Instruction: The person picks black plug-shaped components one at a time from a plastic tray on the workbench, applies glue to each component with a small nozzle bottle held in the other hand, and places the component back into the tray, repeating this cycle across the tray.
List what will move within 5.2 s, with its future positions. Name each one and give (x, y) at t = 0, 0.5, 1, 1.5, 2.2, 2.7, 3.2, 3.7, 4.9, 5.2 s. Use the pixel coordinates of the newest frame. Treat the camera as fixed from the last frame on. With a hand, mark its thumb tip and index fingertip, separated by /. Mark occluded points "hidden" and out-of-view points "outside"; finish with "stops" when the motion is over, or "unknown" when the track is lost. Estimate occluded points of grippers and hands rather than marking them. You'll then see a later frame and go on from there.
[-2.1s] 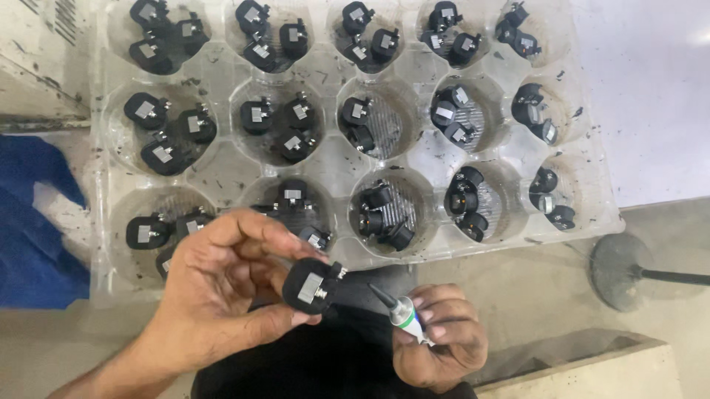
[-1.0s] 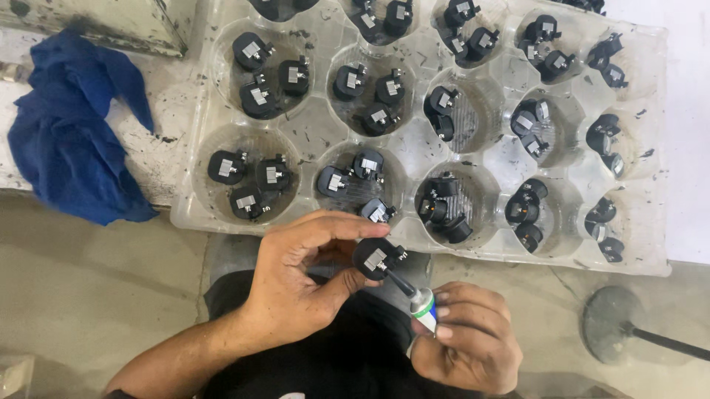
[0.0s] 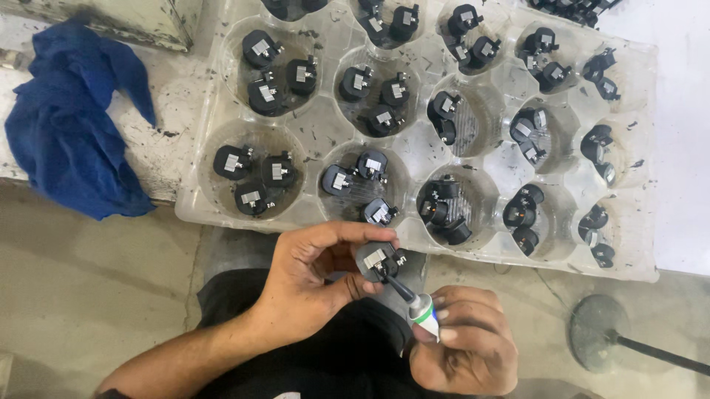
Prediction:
glue tube with nozzle: (422, 310) (427, 305) (423, 306) (467, 330) (492, 333) (488, 312) (478, 298) (453, 285) (411, 293) (411, 293)
black plug-shaped component: (376, 260) (382, 280) (378, 279) (379, 278) (487, 141) (475, 137) stops
black plug-shaped component: (445, 105) (445, 105) (445, 105) (445, 105) hidden hidden hidden (406, 233) (365, 242) (365, 239)
left hand: (378, 281)/(390, 235) (377, 300)/(394, 251) (365, 292)/(387, 259) (378, 299)/(391, 249) (468, 151)/(482, 126) (454, 119)/(473, 116) (429, 107)/(444, 105) (399, 270)/(439, 222) (358, 262)/(374, 216) (361, 262)/(373, 212)
right hand: (416, 312)/(454, 327) (432, 306)/(462, 323) (424, 307)/(454, 325) (472, 335)/(509, 342) (492, 344)/(530, 354) (489, 321)/(518, 328) (465, 307)/(506, 321) (437, 290)/(470, 308) (412, 291)/(435, 305) (410, 293)/(433, 307)

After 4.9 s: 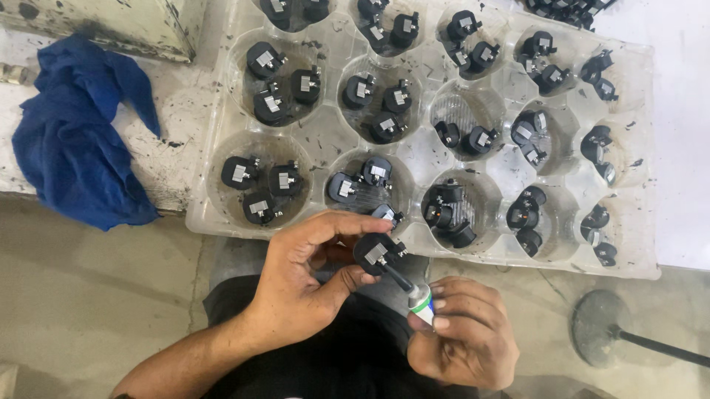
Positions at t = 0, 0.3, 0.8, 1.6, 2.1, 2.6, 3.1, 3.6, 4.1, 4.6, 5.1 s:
glue tube with nozzle: (420, 300) (421, 300) (425, 301) (430, 296) (424, 295) (480, 324) (492, 328) (499, 309) (489, 289) (436, 305) (434, 310)
black plug-shaped component: (375, 253) (375, 249) (373, 254) (385, 271) (378, 267) (418, 151) (456, 109) stops
black plug-shaped component: (448, 134) (448, 134) (448, 134) (448, 134) (448, 134) (448, 134) (448, 134) (452, 166) (458, 212) (384, 258) (389, 261)
left hand: (368, 272)/(384, 227) (371, 272)/(382, 223) (378, 280)/(382, 228) (375, 287)/(394, 245) (367, 283)/(388, 248) (399, 169)/(429, 137) (448, 100)/(459, 97) (441, 141)/(447, 119) (442, 238)/(453, 194) (386, 273)/(392, 231) (393, 276)/(401, 231)
right hand: (421, 298)/(444, 313) (419, 300)/(443, 315) (421, 302)/(453, 318) (431, 298)/(458, 311) (425, 302)/(456, 307) (486, 335)/(514, 337) (496, 338)/(522, 345) (500, 317)/(524, 327) (475, 294)/(506, 311) (432, 314)/(464, 321) (424, 312)/(462, 327)

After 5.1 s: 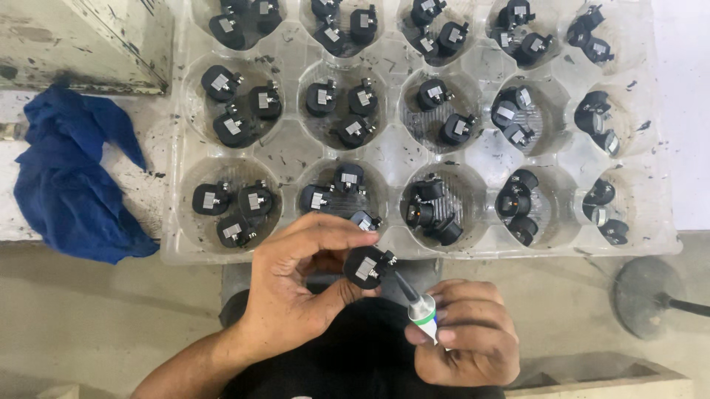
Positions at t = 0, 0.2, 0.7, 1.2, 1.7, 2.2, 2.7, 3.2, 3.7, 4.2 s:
glue tube with nozzle: (423, 311) (429, 316) (419, 310) (420, 316) (420, 322) (422, 322) (419, 322) (462, 329) (478, 331) (470, 310)
black plug-shaped component: (365, 267) (367, 263) (368, 265) (368, 269) (365, 273) (376, 299) (372, 294) (359, 299) (428, 120) (425, 124)
left hand: (372, 282)/(373, 235) (368, 278)/(374, 234) (360, 283)/(377, 236) (362, 288)/(377, 242) (366, 295)/(376, 248) (373, 319)/(388, 273) (360, 311)/(382, 268) (365, 322)/(376, 267) (432, 140)/(416, 106) (432, 153)/(404, 125)
right hand: (413, 313)/(451, 327) (421, 317)/(453, 331) (418, 312)/(444, 321) (423, 322)/(443, 328) (424, 326)/(449, 335) (421, 321)/(454, 332) (417, 321)/(445, 330) (459, 335)/(494, 337) (479, 340)/(510, 341) (467, 318)/(497, 319)

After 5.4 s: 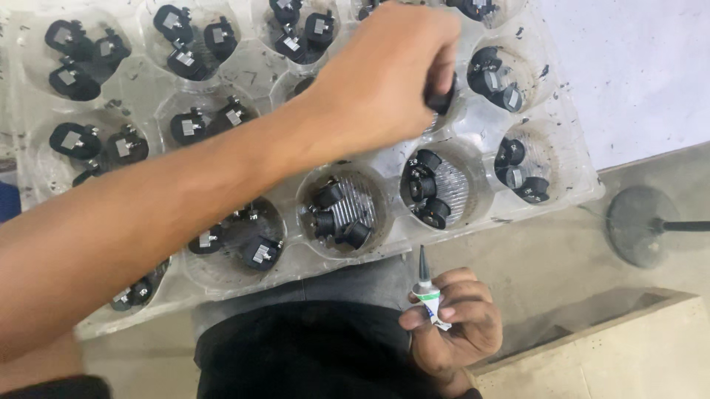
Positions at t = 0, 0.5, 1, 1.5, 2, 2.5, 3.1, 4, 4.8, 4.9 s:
glue tube with nozzle: (427, 296) (375, 311) (296, 331) (294, 326) (301, 332) (292, 334) (294, 333) (290, 346) (356, 363) (363, 360)
black plug-shaped component: (439, 95) (256, 303) (206, 298) (210, 301) (215, 301) (216, 296) (207, 322) (211, 338) (337, 137) (380, 108)
left hand: (417, 100)/(425, 80) (266, 311)/(255, 274) (218, 312)/(198, 263) (215, 323)/(209, 267) (225, 322)/(218, 266) (231, 322)/(220, 259) (205, 344)/(229, 281) (208, 354)/(241, 301) (347, 159)/(343, 112) (392, 130)/(380, 88)
right hand: (406, 303)/(445, 311) (367, 331)/(406, 311) (301, 334)/(314, 340) (304, 328)/(317, 328) (302, 325)/(322, 335) (297, 331)/(315, 340) (286, 335)/(315, 350) (295, 339)/(305, 352) (351, 371)/(382, 377) (358, 367)/(391, 371)

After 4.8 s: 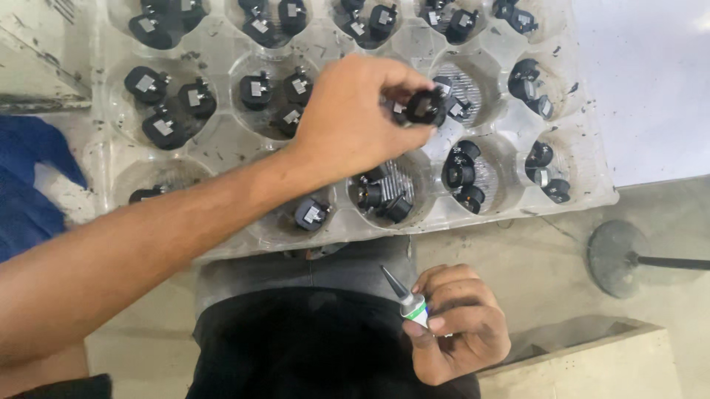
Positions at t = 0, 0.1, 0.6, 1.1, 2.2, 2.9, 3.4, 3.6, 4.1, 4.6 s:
glue tube with nozzle: (415, 308) (421, 306) (420, 287) (410, 280) (394, 281) (337, 280) (343, 286) (341, 286) (335, 300) (349, 288)
black plug-shaped component: (425, 107) (458, 90) (488, 96) (481, 90) stops
black plug-shaped component: (442, 86) hidden hidden hidden (297, 230) (252, 237) (260, 243) (258, 241) (269, 254) (285, 275)
left hand: (424, 130)/(426, 89) (461, 112)/(456, 75) (474, 107)/(471, 86) (427, 82)/(444, 80) (313, 251)/(316, 211) (274, 252)/(255, 209) (276, 263)/(266, 213) (278, 263)/(265, 213) (282, 287)/(285, 225) (281, 307)/(307, 246)
right hand: (409, 316)/(441, 320) (415, 312)/(448, 315) (407, 291)/(442, 298) (400, 285)/(432, 288) (385, 285)/(416, 284) (338, 281)/(356, 281) (343, 287)/(360, 292) (343, 286)/(360, 292) (333, 299)/(355, 305) (349, 288)/(377, 293)

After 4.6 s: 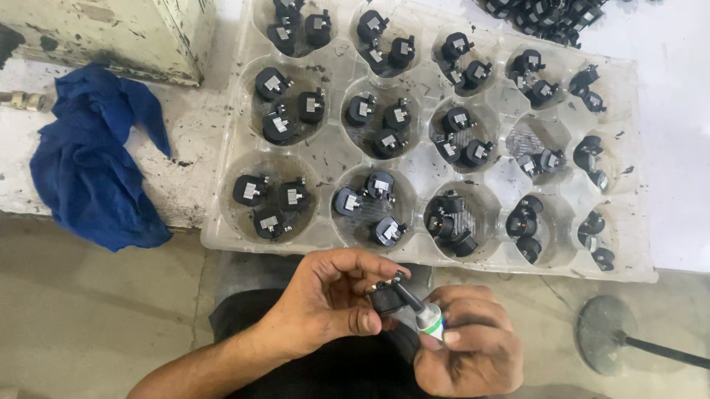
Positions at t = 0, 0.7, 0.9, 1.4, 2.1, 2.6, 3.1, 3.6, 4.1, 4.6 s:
glue tube with nozzle: (430, 320) (428, 320) (463, 331) (542, 396) (553, 363) (549, 350) (534, 329) (461, 312) (438, 310) (440, 308)
black plug-shaped component: (387, 298) (386, 291) (395, 298) (535, 173) hidden hidden (531, 133) stops
black plug-shaped component: (528, 165) (528, 165) (528, 165) (528, 165) (528, 165) (521, 186) (503, 214) (407, 257) (400, 252) (405, 257)
left hand: (379, 325)/(398, 274) (373, 306)/(391, 272) (391, 325)/(402, 272) (525, 191)/(546, 153) (528, 164)/(537, 151) (522, 183)/(528, 153) (505, 234)/(517, 227) (424, 285)/(424, 228) (389, 265)/(414, 228) (386, 270)/(422, 233)
right hand: (428, 320)/(461, 331) (426, 319)/(455, 328) (463, 335)/(496, 340) outside (548, 363)/(574, 381) (537, 348)/(554, 371) (536, 336)/(547, 345) (437, 317)/(460, 338) (424, 315)/(450, 336) (432, 308)/(459, 327)

